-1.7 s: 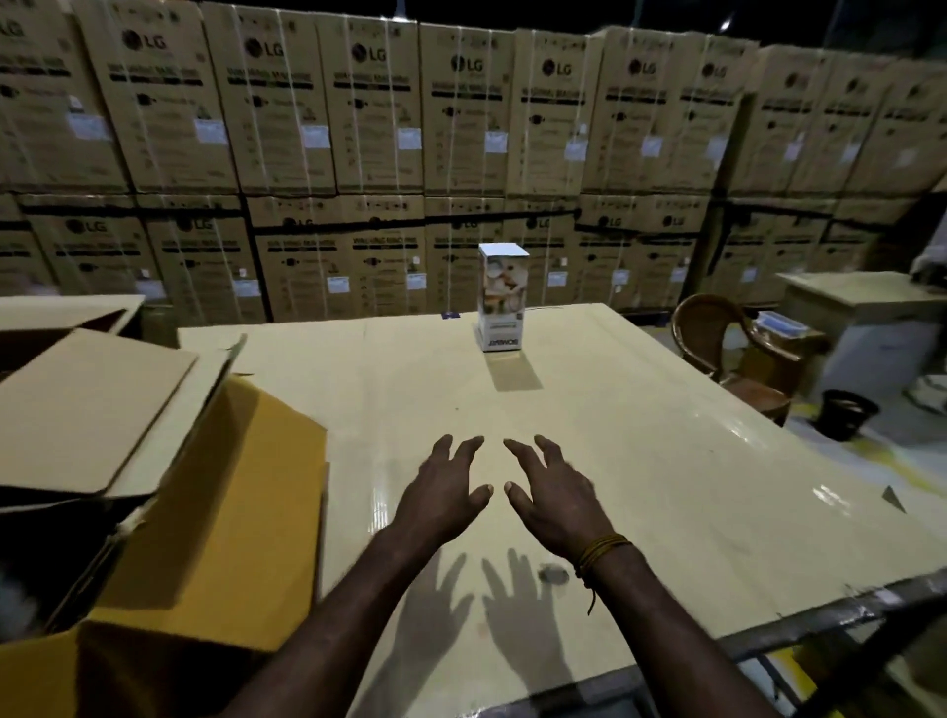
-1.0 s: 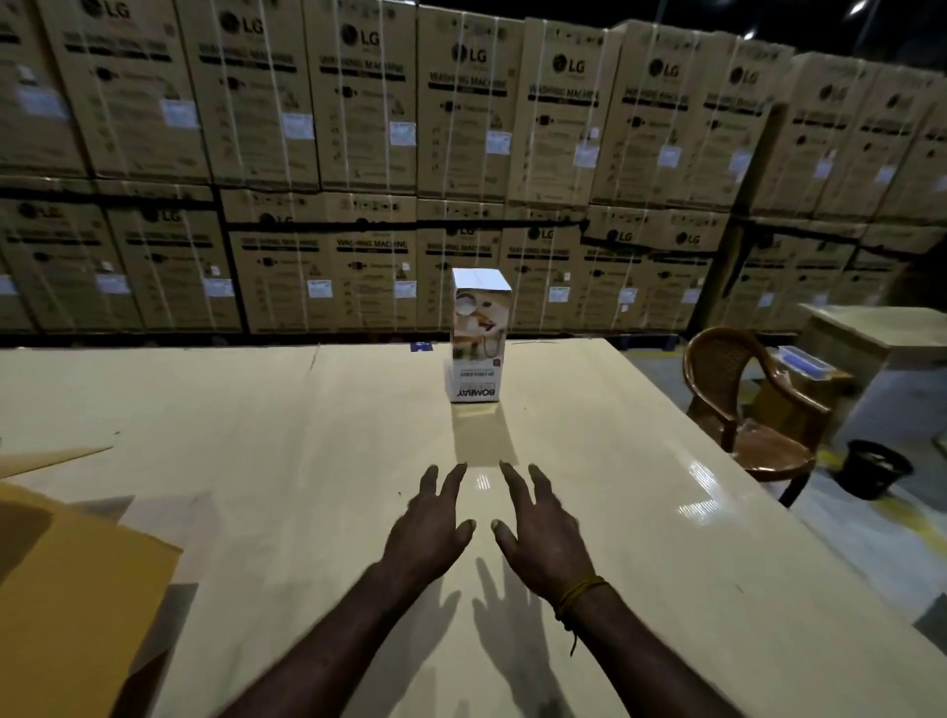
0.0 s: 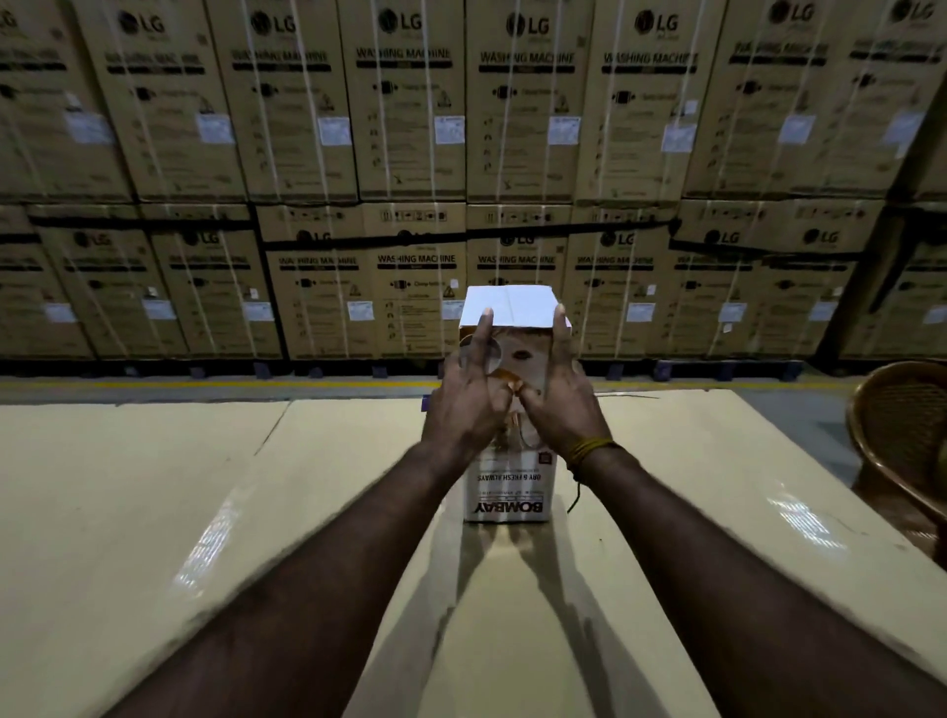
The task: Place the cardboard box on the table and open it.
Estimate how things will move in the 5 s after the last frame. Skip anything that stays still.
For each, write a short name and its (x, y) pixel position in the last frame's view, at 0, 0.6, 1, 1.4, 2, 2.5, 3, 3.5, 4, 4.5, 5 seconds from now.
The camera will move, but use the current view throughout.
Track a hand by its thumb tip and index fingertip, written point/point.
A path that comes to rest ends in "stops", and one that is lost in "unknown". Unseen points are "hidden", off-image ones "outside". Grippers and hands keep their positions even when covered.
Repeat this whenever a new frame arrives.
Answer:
small printed Bombay cardboard box: (511, 404) outside hidden outside outside hidden hidden hidden hidden hidden hidden
left hand: (504, 383)/(486, 309) outside unknown
right hand: (519, 383)/(564, 308) outside/(702, 662) unknown

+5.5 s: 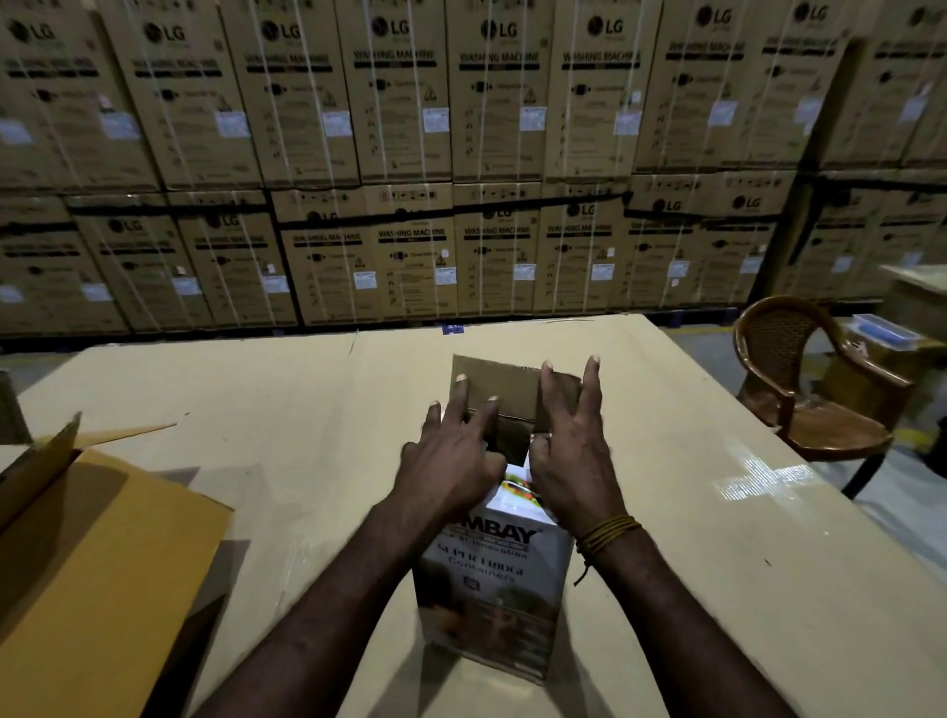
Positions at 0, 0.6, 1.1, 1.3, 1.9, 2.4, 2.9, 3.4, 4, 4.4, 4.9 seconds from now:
small printed Bombay cardboard box: (496, 540) (488, 548) (484, 548) (484, 549) (486, 557) (488, 565) (486, 565) (483, 555) (473, 557) (473, 554) (480, 552)
left hand: (492, 455)/(496, 394) (480, 445)/(489, 405) (504, 478)/(489, 417) (480, 524)/(478, 454) (483, 503)/(477, 437) (453, 513)/(460, 506) (474, 558)/(474, 532) (481, 560)/(471, 534) (460, 489)/(458, 468) (463, 493)/(473, 446) (471, 480)/(486, 422)
right hand: (544, 439)/(547, 364) (526, 452)/(521, 417) (500, 447)/(500, 401) (498, 516)/(492, 455) (492, 507)/(486, 444) (531, 523)/(507, 497) (506, 600)/(489, 529) (532, 549)/(513, 517) (468, 491)/(504, 438) (493, 473)/(499, 435) (530, 461)/(512, 411)

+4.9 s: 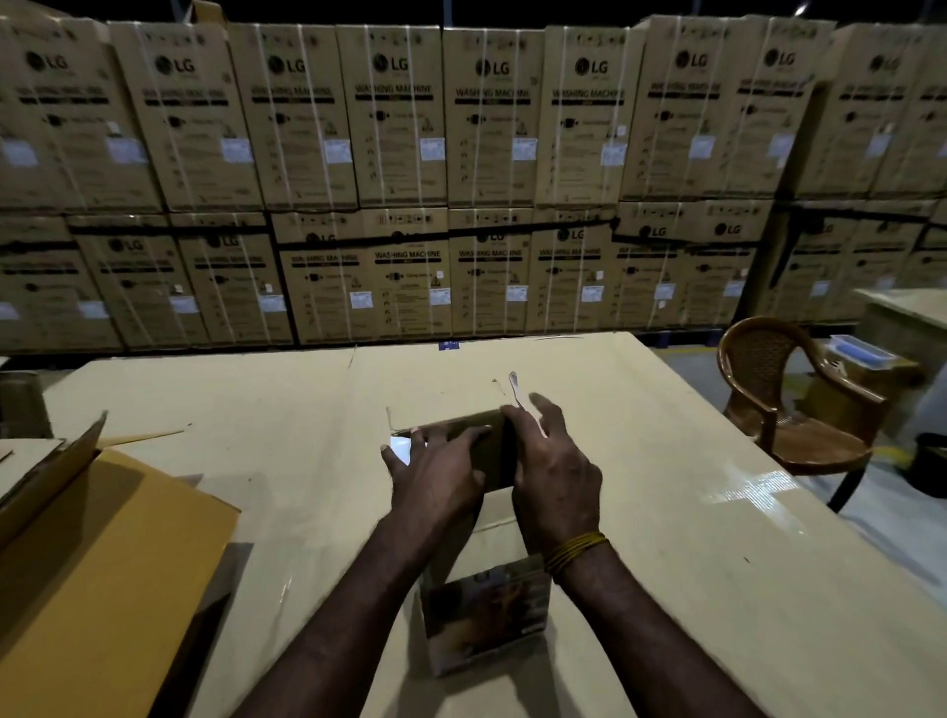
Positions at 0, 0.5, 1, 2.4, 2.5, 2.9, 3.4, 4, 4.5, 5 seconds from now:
small printed Bombay cardboard box: (479, 536) (475, 533) (475, 535) (476, 530) (481, 529) (464, 532) (235, 532) hidden hidden hidden
left hand: (471, 472)/(484, 420) (462, 470)/(480, 429) (465, 472)/(484, 435) (461, 524)/(437, 469) (464, 529)/(449, 486) (442, 534)/(438, 522) (202, 621)/(183, 601) unknown
right hand: (525, 453)/(509, 407) (532, 444)/(541, 408) (533, 451)/(554, 437) (504, 509)/(504, 460) (508, 511)/(508, 470) (492, 530)/(495, 510) (285, 630)/(275, 594) unknown

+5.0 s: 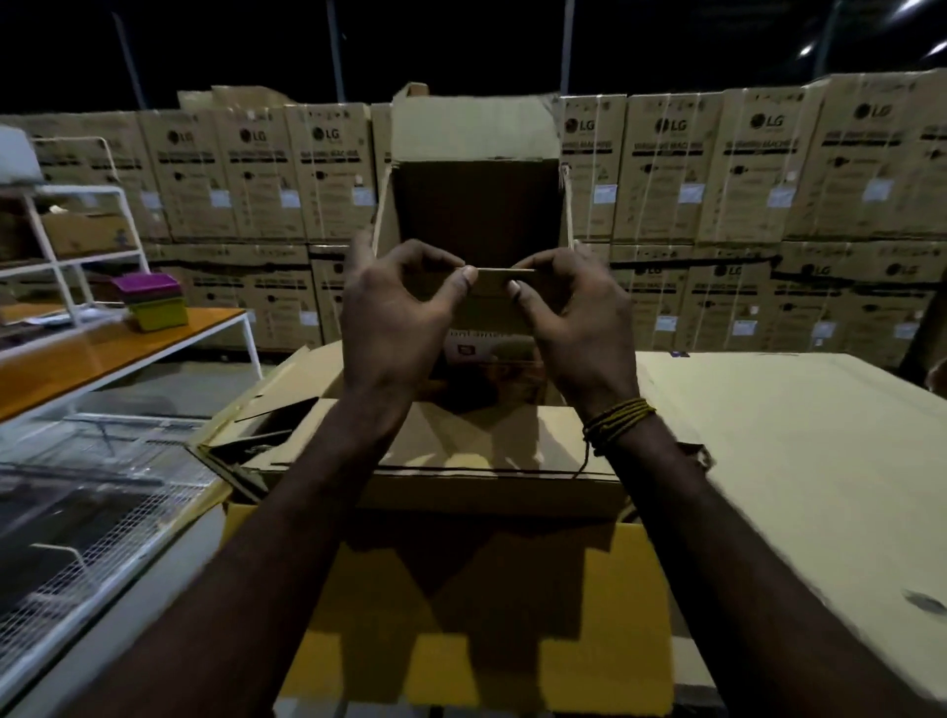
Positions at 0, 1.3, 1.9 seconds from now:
small printed Bombay cardboard box: (478, 266) (469, 371) (467, 383)
left hand: (469, 270)/(454, 262) (469, 387)/(454, 371) (491, 417)/(479, 391)
right hand: (514, 281)/(519, 264) (484, 386)/(486, 381) (504, 420)/(506, 394)

